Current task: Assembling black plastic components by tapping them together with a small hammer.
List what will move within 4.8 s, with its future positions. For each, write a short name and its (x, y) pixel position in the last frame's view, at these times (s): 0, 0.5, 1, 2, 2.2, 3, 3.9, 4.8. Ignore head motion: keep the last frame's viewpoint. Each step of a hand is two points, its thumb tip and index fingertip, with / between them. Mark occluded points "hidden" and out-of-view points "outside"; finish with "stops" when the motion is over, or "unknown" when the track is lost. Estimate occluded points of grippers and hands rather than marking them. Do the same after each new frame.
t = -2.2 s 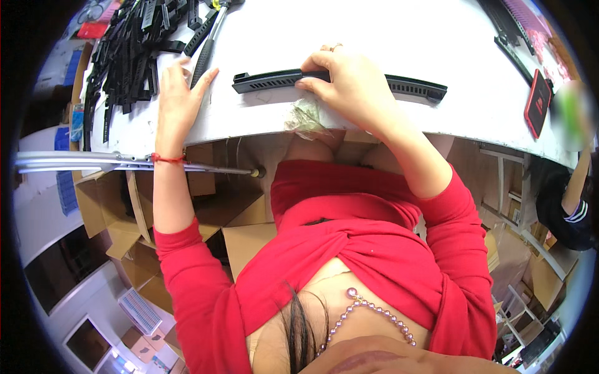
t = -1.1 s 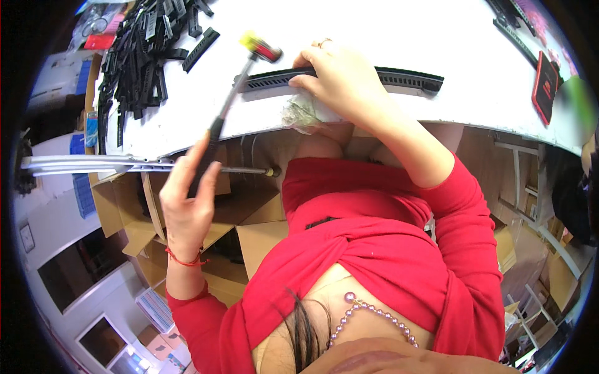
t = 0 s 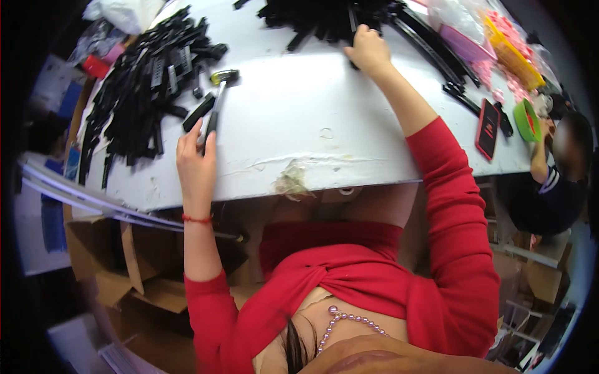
small hammer with yellow tip and black grip: (215, 110) (214, 116) (214, 116) (214, 116) (214, 116) (214, 116) (200, 133) (207, 166)
long black slotted plastic strip: (354, 33) (330, 132) (336, 129) (338, 142) (339, 143) (339, 148) (328, 141) (315, 138)
short black slotted plastic piece: (198, 112) (191, 105) (242, 133) (262, 147) (257, 143) (265, 148) (257, 141) (246, 143)
left hand: (210, 135)/(201, 120) (196, 110)/(188, 103) (231, 140)/(238, 119) (258, 147)/(260, 134) (254, 146)/(261, 130) (259, 153)/(275, 138) (194, 161)/(187, 142) (194, 207)/(184, 174)
right hand: (350, 44)/(364, 38) (352, 127)/(351, 123) (309, 139)/(308, 123) (307, 155)/(307, 138) (306, 153)/(308, 138) (307, 152)/(305, 140) (276, 146)/(282, 134) (269, 147)/(271, 133)

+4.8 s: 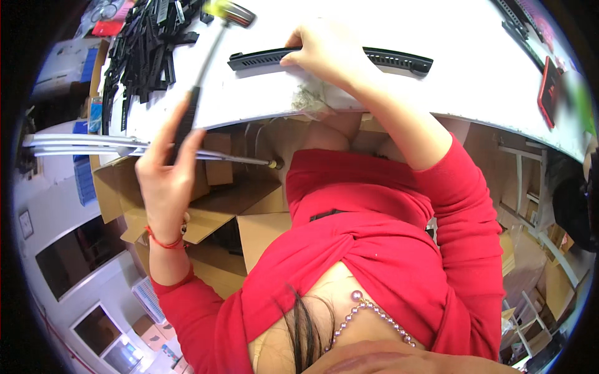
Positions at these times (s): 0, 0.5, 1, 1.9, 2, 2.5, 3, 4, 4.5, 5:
small hammer with yellow tip and black grip: (198, 86) (222, 36) (218, 33) (227, 34) (227, 34) (227, 34) (227, 34) (227, 34) (227, 34) (206, 59)
long black slotted plastic strip: (348, 56) (481, 2) outside hidden hidden hidden hidden hidden hidden hidden
short black slotted plastic piece: (259, 60) outside hidden hidden hidden hidden hidden hidden hidden hidden
long black slotted plastic strip: hidden hidden outside (423, 30) (419, 19) (373, 54) (373, 61) (371, 61) (369, 59) (356, 55)
short black slotted plastic piece: hidden hidden hidden (189, 14) (201, 18) (273, 58) (277, 59) (272, 62) (272, 58) (262, 55)
left hand: (194, 133)/(181, 99) (223, 70)/(213, 50) (226, 62)/(216, 46) (196, 22)/(186, 12) (210, 30)/(200, 16) (276, 59)/(274, 47) (280, 66)/(278, 43) (275, 69)/(286, 47) (276, 65)/(289, 48) (207, 79)/(203, 72)
right hand: (289, 63)/(293, 49) (479, 6)/(482, 1) outside (414, 34)/(401, 18) (426, 19)/(397, 4) (368, 64)/(353, 40) (364, 66)/(359, 51) (318, 61)/(322, 50) (301, 63)/(309, 50) (291, 59)/(300, 48)

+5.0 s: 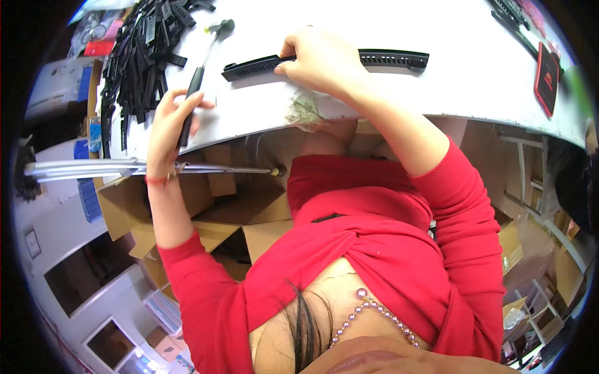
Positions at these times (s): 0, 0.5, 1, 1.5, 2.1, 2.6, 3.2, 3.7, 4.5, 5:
small hammer with yellow tip and black grip: (198, 75) (182, 89) (198, 66) (228, 43) (227, 45) (226, 47) stops
long black slotted plastic strip: (346, 59) (349, 58) (355, 54) outside outside hidden hidden hidden hidden hidden
short black slotted plastic piece: (253, 66) (258, 69) (278, 61) hidden hidden hidden hidden hidden hidden hidden
long black slotted plastic strip: hidden hidden hidden hidden hidden outside (377, 40) (381, 46) (377, 71) (377, 79)
short black slotted plastic piece: hidden hidden hidden hidden hidden hidden (170, 62) (283, 70) (277, 82) (277, 94)
left hand: (201, 94)/(198, 87) (197, 143)/(185, 105) (201, 102)/(190, 77) (232, 70)/(223, 51) unknown
right hand: (282, 68)/(290, 56) (281, 70)/(287, 55) (380, 55)/(381, 39) unknown

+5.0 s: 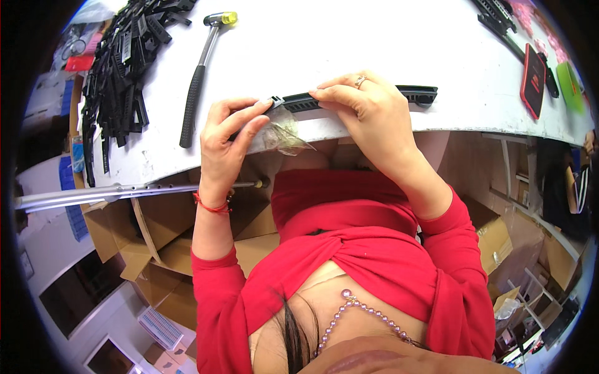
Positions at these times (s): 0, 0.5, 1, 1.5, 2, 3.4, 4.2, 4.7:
small hammer with yellow tip and black grip: (199, 71) (199, 71) (199, 71) (199, 71) (199, 71) (181, 93) (196, 67) (195, 70)
long black slotted plastic strip: (358, 95) (348, 91) (344, 90) (342, 87) (339, 80) (323, 66) outside hidden
short black slotted plastic piece: (255, 116) (239, 111) (238, 103) (239, 105) (242, 98) (252, 78) hidden hidden
left hand: (262, 120)/(265, 99) (245, 114)/(245, 93) (244, 107)/(253, 87) (247, 107)/(256, 89) (246, 105)/(254, 86) (185, 127)/(172, 102) (203, 104)/(190, 79) (199, 87)/(184, 68)
right hand: (327, 103)/(321, 94) (312, 96)/(309, 86) (307, 94)/(303, 82) (296, 95)/(295, 82) (271, 99)/(273, 83) (376, 66)/(381, 52) outside (358, 17)/(338, 10)

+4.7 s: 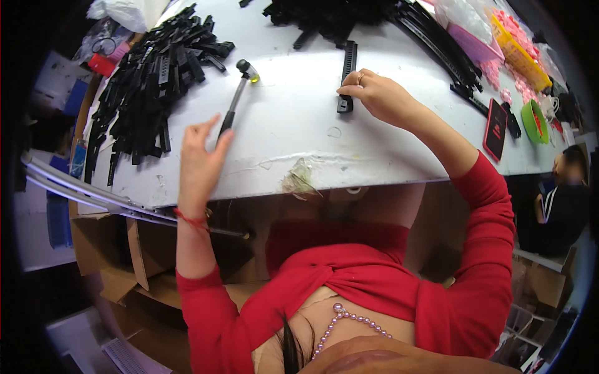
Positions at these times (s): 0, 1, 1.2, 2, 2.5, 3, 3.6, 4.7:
small hammer with yellow tip and black grip: (230, 112) (230, 112) (230, 112) (230, 112) (230, 112) (230, 112) (230, 112) (240, 177)
long black slotted plastic strip: (348, 77) (365, 148) (358, 151) (353, 150) (355, 150) (350, 147) (337, 145) (326, 142)
short black slotted plastic piece: hidden (267, 149) (274, 153) (278, 150) (271, 153) (272, 147) (267, 151) (254, 141)
left hand: (227, 131)/(217, 111) (250, 155)/(254, 131) (267, 163)/(275, 142) (268, 161)/(272, 141) (259, 160)/(265, 144) (260, 151)/(274, 139) (234, 139)/(216, 125) (218, 217)/(215, 184)
right hand: (358, 92)/(344, 85) (340, 150)/(329, 132) (330, 154)/(326, 141) (323, 155)/(321, 142) (324, 154)/(323, 143) (317, 151)/(319, 140) (297, 153)/(301, 143) (283, 142)/(288, 131)

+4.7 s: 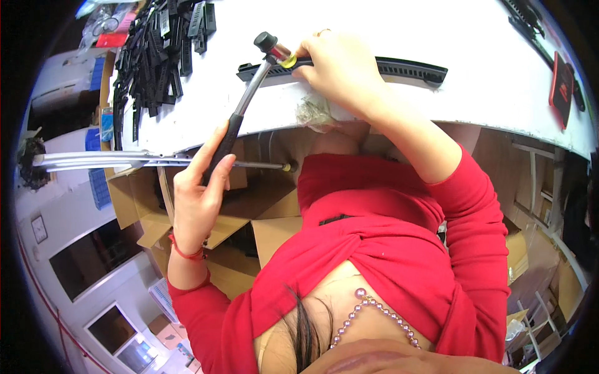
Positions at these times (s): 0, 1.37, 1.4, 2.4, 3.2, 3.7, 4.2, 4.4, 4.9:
small hammer with yellow tip and black grip: (238, 114) (232, 32) (231, 32) (229, 39) stops
long black slotted plastic strip: hidden hidden hidden (437, 22) (449, 62) (380, 89) (368, 65) stops
short black slotted plastic piece: hidden (190, 19) (190, 19) (200, 19) (273, 65) (273, 63) (266, 73) stops
left hand: (225, 159)/(218, 124) (242, 68)/(239, 50) (241, 69)/(239, 52) (216, 25)/(200, 21) (269, 75)/(264, 63) (278, 72)/(273, 55) (264, 80)/(269, 62) (263, 81)/(270, 65) (264, 81)/(276, 64)
right hand: (302, 68)/(307, 56) outside outside (470, 8)/outside (461, 49)/(436, 15) (403, 95)/(382, 66) (367, 68)/(361, 56) (365, 68)/(361, 56) (321, 70)/(323, 57)

